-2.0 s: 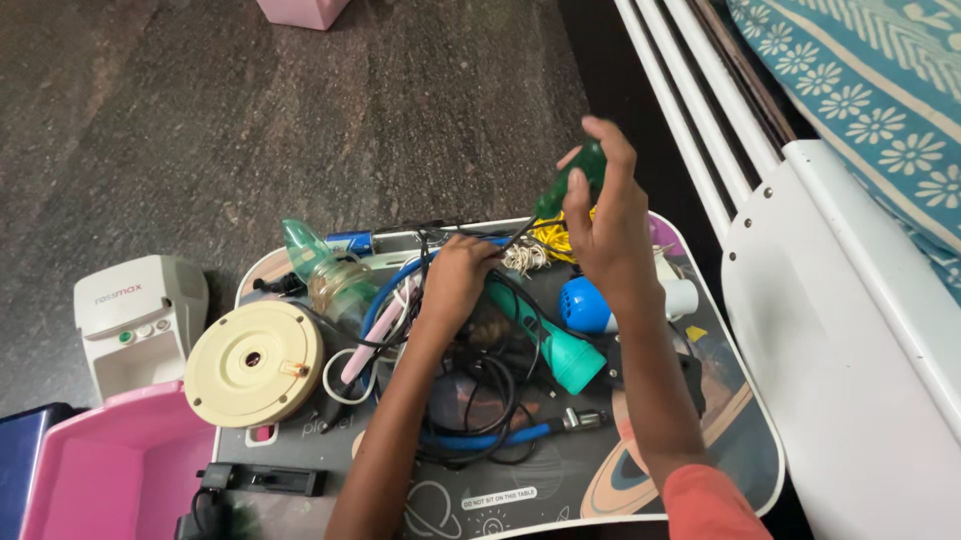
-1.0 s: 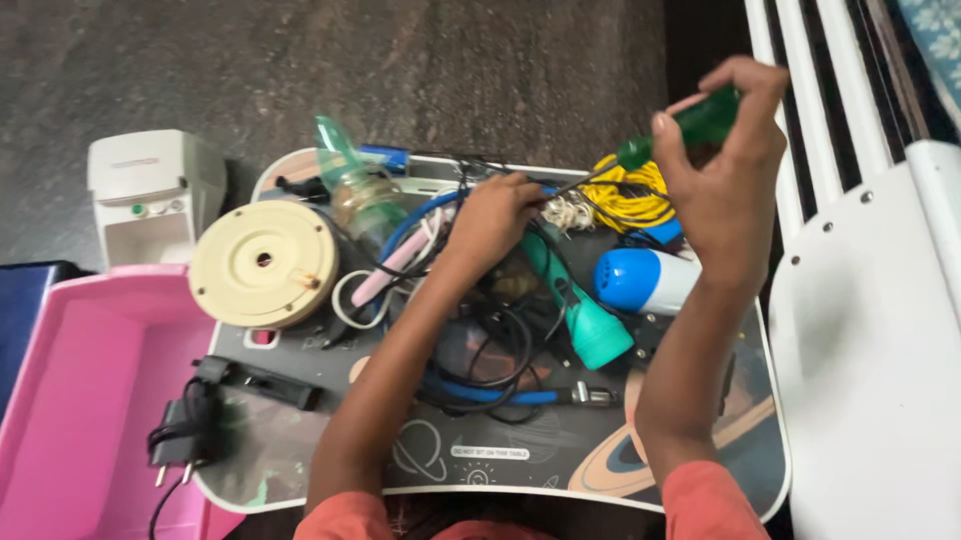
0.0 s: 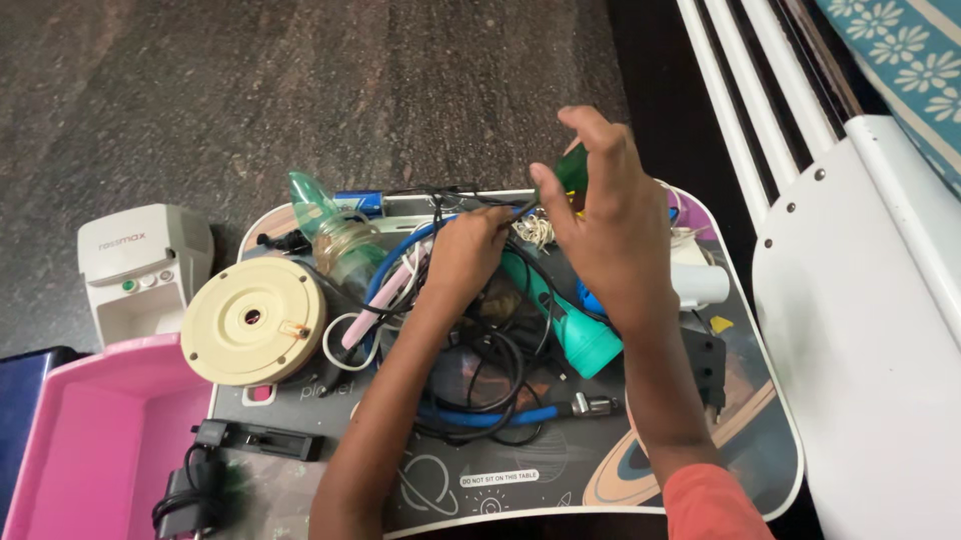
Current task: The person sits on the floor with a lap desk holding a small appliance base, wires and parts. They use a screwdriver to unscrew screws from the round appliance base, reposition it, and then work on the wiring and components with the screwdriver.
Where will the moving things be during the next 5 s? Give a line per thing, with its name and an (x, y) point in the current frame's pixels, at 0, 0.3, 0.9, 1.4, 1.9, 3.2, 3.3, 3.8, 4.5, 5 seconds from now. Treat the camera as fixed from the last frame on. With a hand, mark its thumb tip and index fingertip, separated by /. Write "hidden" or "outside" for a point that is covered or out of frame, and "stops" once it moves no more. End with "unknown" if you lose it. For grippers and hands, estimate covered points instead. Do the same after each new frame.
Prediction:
green-handled screwdriver: (568, 174) (581, 165) (597, 156) (599, 151) (577, 122) (577, 137) stops
left hand: (506, 231)/(510, 215) (503, 233)/(509, 217) (483, 240)/(494, 223) (489, 229)/(498, 209) (494, 229)/(497, 213) stops
right hand: (537, 171)/(573, 114) (557, 150)/(597, 107) (573, 142)/(622, 104) (581, 132)/(627, 82) (578, 107)/(651, 32) (609, 149)/(645, 66) (614, 140)/(641, 65) (615, 137)/(641, 62) (607, 144)/(635, 70) (606, 141)/(632, 68)

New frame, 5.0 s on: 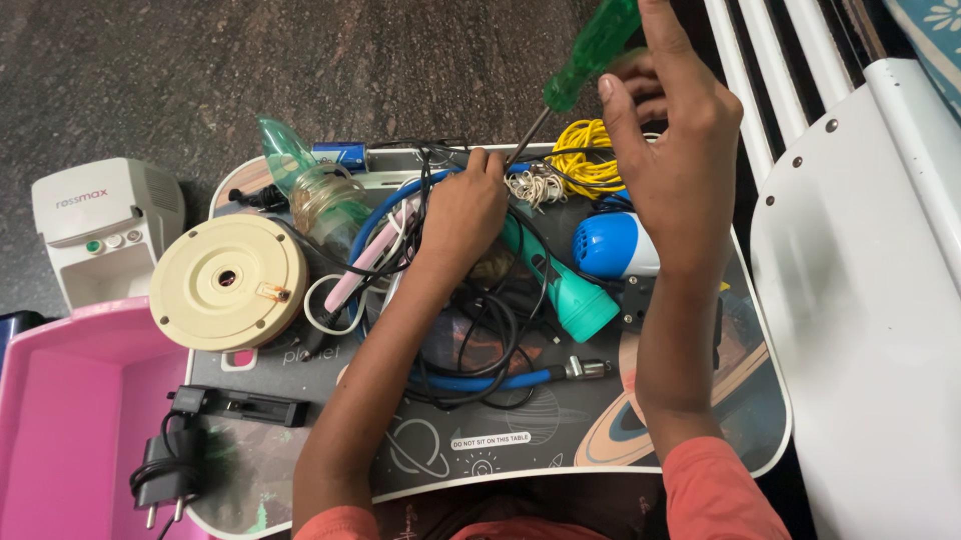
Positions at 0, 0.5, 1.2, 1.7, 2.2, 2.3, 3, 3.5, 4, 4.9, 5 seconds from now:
green-handled screwdriver: (572, 79) (593, 88) (596, 109) (595, 106) (593, 108) (592, 107) (572, 89) (565, 92) (565, 90) (572, 113) (571, 112)
left hand: (492, 185)/(491, 168) (491, 188)/(508, 150) (501, 184)/(509, 169) (499, 185)/(506, 167) (502, 186)/(508, 157) (504, 186)/(507, 160) (502, 189)/(502, 160) (498, 197)/(501, 161) (497, 200)/(501, 159) (495, 192)/(499, 175) (494, 193)/(496, 175)
right hand: (610, 84)/outside (639, 61)/outside (625, 81)/(691, 44) (629, 77)/(697, 37) (632, 83)/(694, 47) (631, 86)/(690, 48) (594, 84)/(629, 7) (593, 87)/(624, 4) (591, 82)/outside (581, 87)/(649, 43) (580, 82)/(648, 35)

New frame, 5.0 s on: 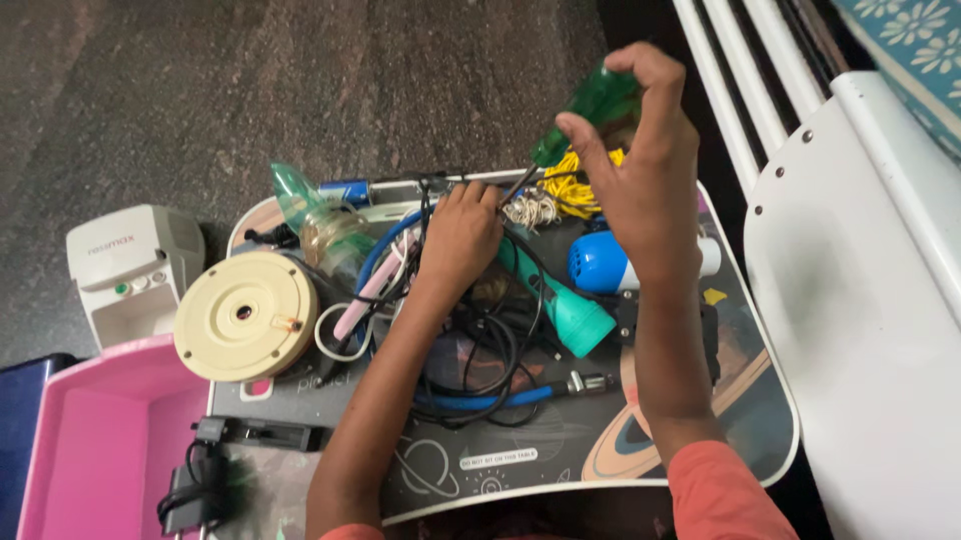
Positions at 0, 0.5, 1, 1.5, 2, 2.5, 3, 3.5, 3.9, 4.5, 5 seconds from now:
green-handled screwdriver: (554, 143) (552, 129) (582, 148) (574, 135) (563, 142) (559, 148) (550, 159) (546, 166) (548, 170) (542, 195) (560, 183)
left hand: (493, 218)/(494, 201) (494, 216)/(493, 208) (495, 213)/(496, 202) (485, 211)/(483, 191) (482, 209)/(486, 167) (482, 216)/(484, 179) (484, 222)/(484, 162) (476, 215)/(470, 158) (475, 216)/(469, 163) (479, 212)/(476, 184) (477, 213)/(484, 187)
right hand: (561, 114)/(617, 70) (540, 133)/(592, 60) (589, 112)/(620, 88) (587, 87)/(625, 74) (568, 94)/(614, 81) (565, 101)/(610, 92) (547, 120)/(584, 107) (553, 134)/(583, 122) (547, 143)/(584, 134) (541, 187)/(564, 170) (567, 166)/(597, 147)

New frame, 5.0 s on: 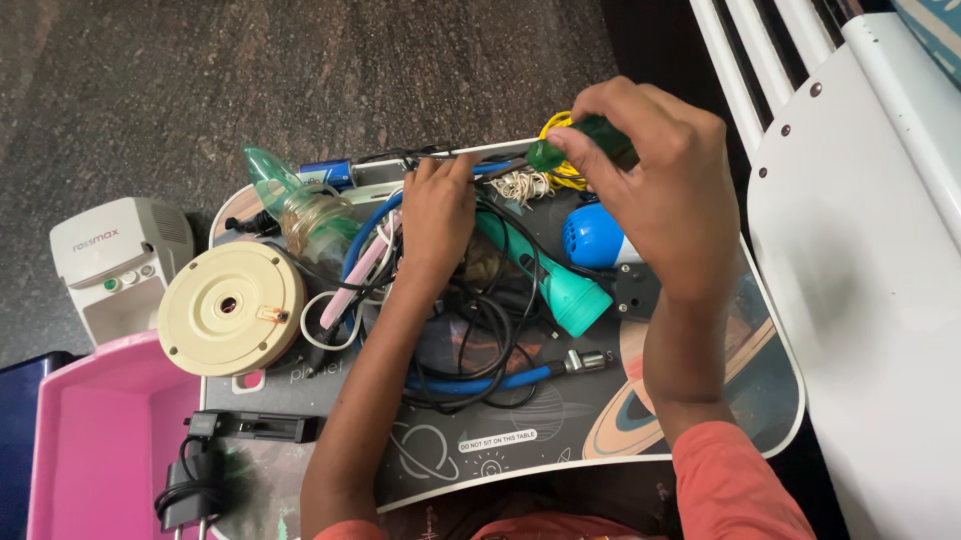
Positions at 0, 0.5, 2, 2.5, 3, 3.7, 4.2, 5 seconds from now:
green-handled screwdriver: (547, 153) (551, 150) (523, 201) (509, 234) (495, 260) (498, 253) (488, 268) (556, 165)
left hand: (467, 189)/(473, 162) (475, 192)/(476, 166) (464, 185)/(465, 144) (484, 198)/(481, 185) (480, 197)/(481, 186) (488, 193)/(487, 173) (489, 189)/(477, 189) (483, 185)/(478, 180)
right hand: (553, 134)/(585, 111) (557, 128)/(594, 112) (524, 237)/(536, 200) (514, 272)/(519, 238) (489, 322)/(491, 278) (492, 316)/(488, 275) (492, 339)/(485, 295) (506, 159)/(537, 111)

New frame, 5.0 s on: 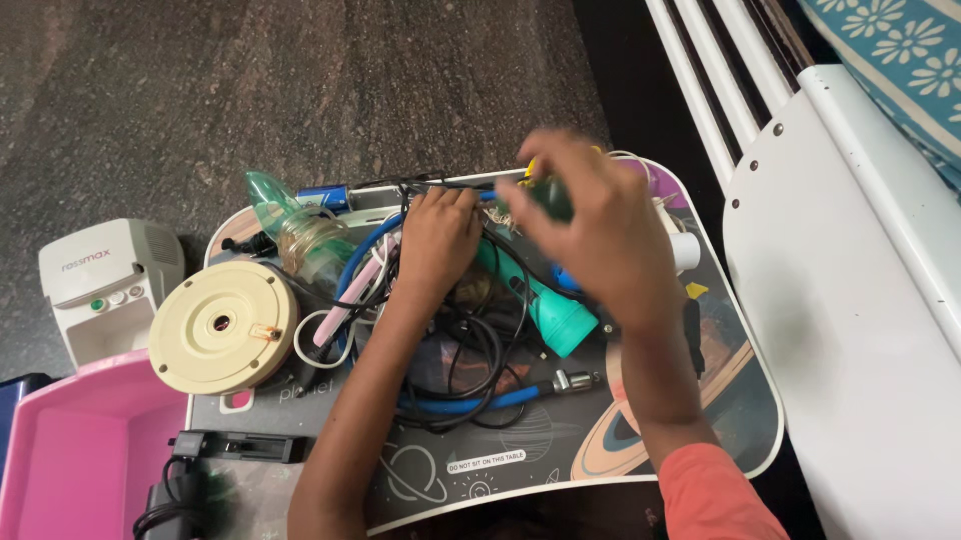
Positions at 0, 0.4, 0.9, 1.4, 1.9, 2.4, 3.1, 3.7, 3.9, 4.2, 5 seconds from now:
green-handled screwdriver: (544, 195) (521, 144) (524, 147) (531, 143) (526, 146) (523, 150) (507, 140) (488, 122) (498, 115) (501, 111) (535, 125)
left hand: (475, 213)/(470, 209) (461, 209)/(467, 198) (462, 212)/(464, 204) (461, 213)/(465, 207) (462, 216)/(464, 204) (465, 220)/(464, 207) (451, 209)/(453, 203) (462, 216)/(461, 206) stops
right hand: (497, 188)/(525, 146) (519, 111)/(552, 61) (533, 110)/(560, 62) (543, 95)/(577, 54) (541, 104)/(569, 59) (532, 111)/(562, 62) (516, 101)/(545, 46) (480, 81)/(491, 29) (491, 74)/(513, 50) (509, 73)/(515, 53) (539, 82)/(562, 45)

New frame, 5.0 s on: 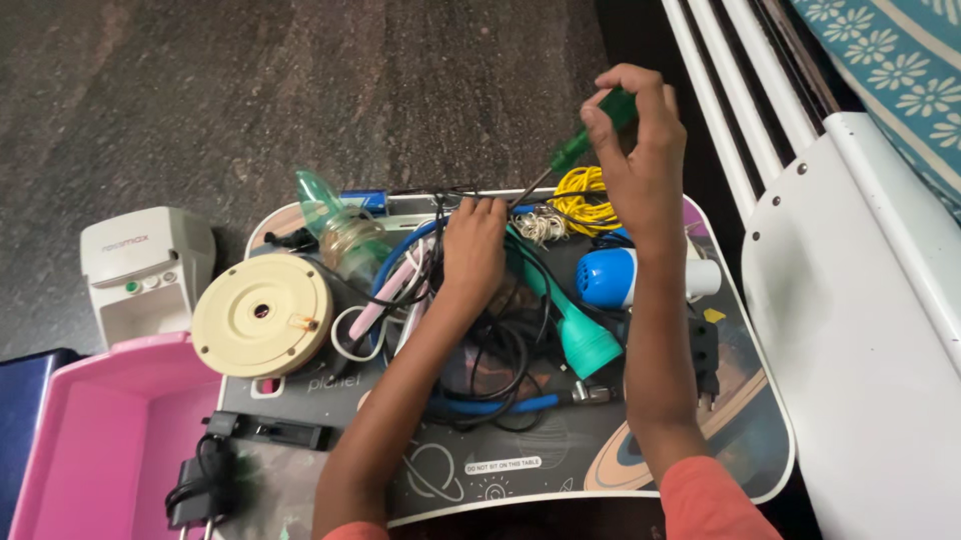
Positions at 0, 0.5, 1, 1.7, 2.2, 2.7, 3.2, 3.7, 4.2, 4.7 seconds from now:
green-handled screwdriver: (572, 148) (574, 133) (587, 152) (568, 155) (557, 172) (572, 163) (569, 165) (555, 165) (573, 163) (553, 175)
left hand: (491, 230)/(498, 213) (494, 239)/(502, 225) (497, 234)/(503, 222) (488, 233)/(494, 220) (487, 218)/(489, 206) (499, 221)/(494, 219) (483, 234)/(492, 199) (491, 244)/(490, 243) stops
right hand: (579, 110)/(604, 78) (603, 107)/(625, 58) (619, 106)/(646, 89) (577, 136)/(619, 99) (576, 184)/(566, 121) (559, 161)/(592, 92) (571, 155)/(605, 87) (562, 157)/(596, 100) (593, 155)/(621, 82) (571, 181)/(581, 110)

